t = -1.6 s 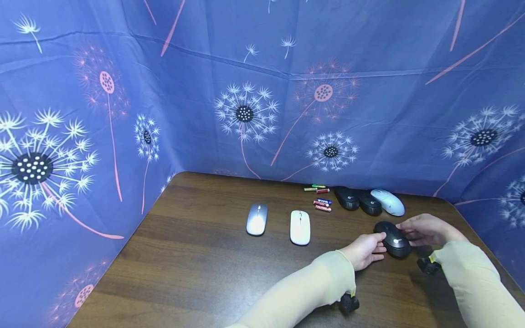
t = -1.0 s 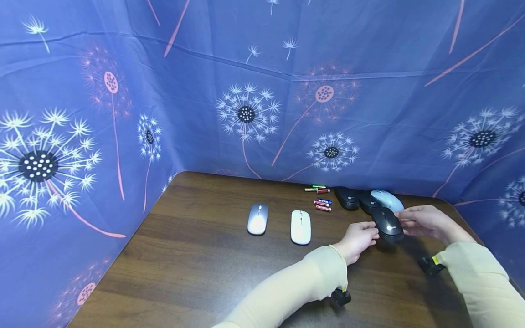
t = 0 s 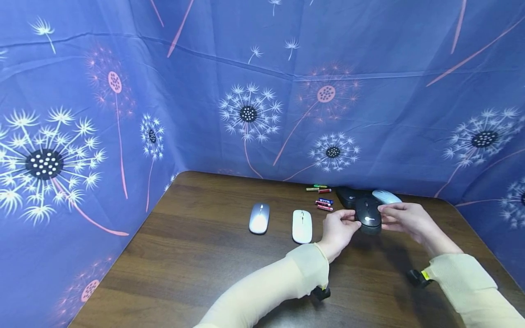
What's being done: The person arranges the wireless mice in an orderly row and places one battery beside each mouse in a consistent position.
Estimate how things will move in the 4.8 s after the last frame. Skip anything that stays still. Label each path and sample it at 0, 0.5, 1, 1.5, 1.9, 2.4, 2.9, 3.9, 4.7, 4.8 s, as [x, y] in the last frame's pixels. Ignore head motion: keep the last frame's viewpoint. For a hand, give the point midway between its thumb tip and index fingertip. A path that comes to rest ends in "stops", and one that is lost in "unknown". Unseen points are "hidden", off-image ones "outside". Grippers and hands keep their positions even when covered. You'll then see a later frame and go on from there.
black wireless mouse: [367, 215] [356, 223] [351, 231] [348, 232] stops
left hand: [366, 220] [355, 228] [352, 237] [349, 238] [347, 237] [348, 237] [348, 237] [349, 234] [350, 210] [350, 206]
right hand: [385, 211] [372, 220] [368, 227] [366, 229] [365, 229] [366, 230] [366, 231] [368, 228] [375, 209] [374, 207]

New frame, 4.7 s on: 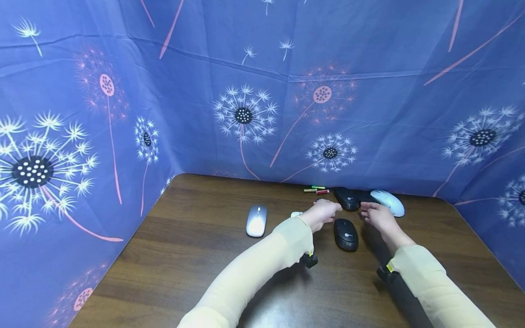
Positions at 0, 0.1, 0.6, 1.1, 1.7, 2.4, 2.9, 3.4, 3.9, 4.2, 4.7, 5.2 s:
left hand: [348, 211] [348, 208] [342, 193] [349, 194] [346, 193] [347, 192] [346, 196] [345, 198] [340, 208] [340, 206] [342, 200] [344, 196]
right hand: [373, 210] [373, 207] [370, 195] [365, 194] [365, 197] [362, 197] [362, 200] [360, 202] [356, 203] [356, 203] [357, 198] [361, 192]

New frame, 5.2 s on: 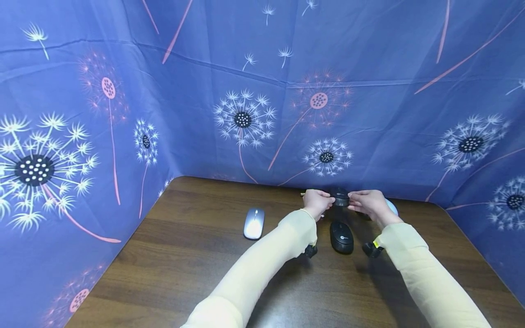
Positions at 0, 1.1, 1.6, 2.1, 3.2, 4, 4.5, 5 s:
black wireless mouse: [339, 197] [330, 185] [316, 185] [302, 192] [270, 227] [255, 253] [250, 261] [247, 262]
left hand: [340, 199] [328, 190] [312, 193] [297, 199] [263, 237] [247, 265] [242, 271] [240, 270]
right hand: [357, 196] [348, 184] [335, 184] [319, 191] [286, 228] [270, 256] [267, 263] [264, 264]

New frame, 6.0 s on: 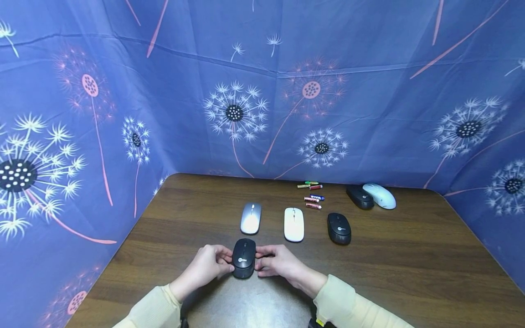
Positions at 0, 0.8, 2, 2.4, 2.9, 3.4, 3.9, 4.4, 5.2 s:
left hand: [238, 266] [237, 267] [264, 225] [283, 214] [308, 196] [325, 186] [335, 181] [344, 182] [351, 193]
right hand: [260, 259] [261, 260] [289, 241] [311, 222] [341, 199] [364, 190] [378, 190] [383, 196] [384, 206]

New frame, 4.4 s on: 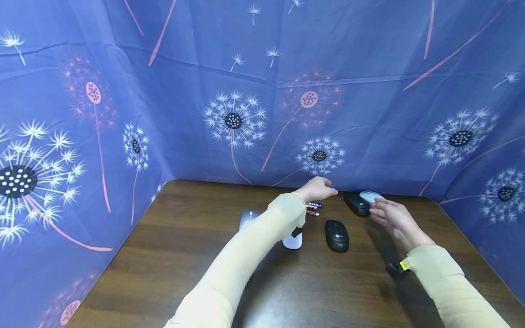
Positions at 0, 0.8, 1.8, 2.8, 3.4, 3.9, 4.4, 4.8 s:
black wireless mouse: [357, 204] [357, 204] [352, 203] [349, 201] [348, 202] [346, 204] [346, 205] [346, 200]
left hand: [342, 188] [348, 200] [352, 206] [352, 209] [350, 207] [350, 209] [351, 209] [350, 204]
right hand: [379, 203] [380, 212] [373, 210] [365, 205] [365, 206] [362, 208] [362, 209] [363, 204]

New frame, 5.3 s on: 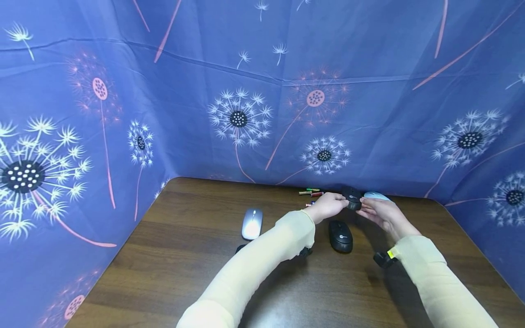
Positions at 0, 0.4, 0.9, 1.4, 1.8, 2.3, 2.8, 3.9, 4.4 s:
black wireless mouse: [352, 198] [351, 196] [347, 197] [339, 203] [331, 212] [322, 226] [307, 246] [294, 269] [294, 272]
left hand: [354, 201] [354, 201] [347, 203] [335, 213] [328, 224] [318, 242] [303, 263] [289, 279] [289, 281]
right hand: [368, 202] [368, 200] [364, 199] [357, 204] [350, 214] [339, 229] [323, 250] [310, 271] [310, 274]

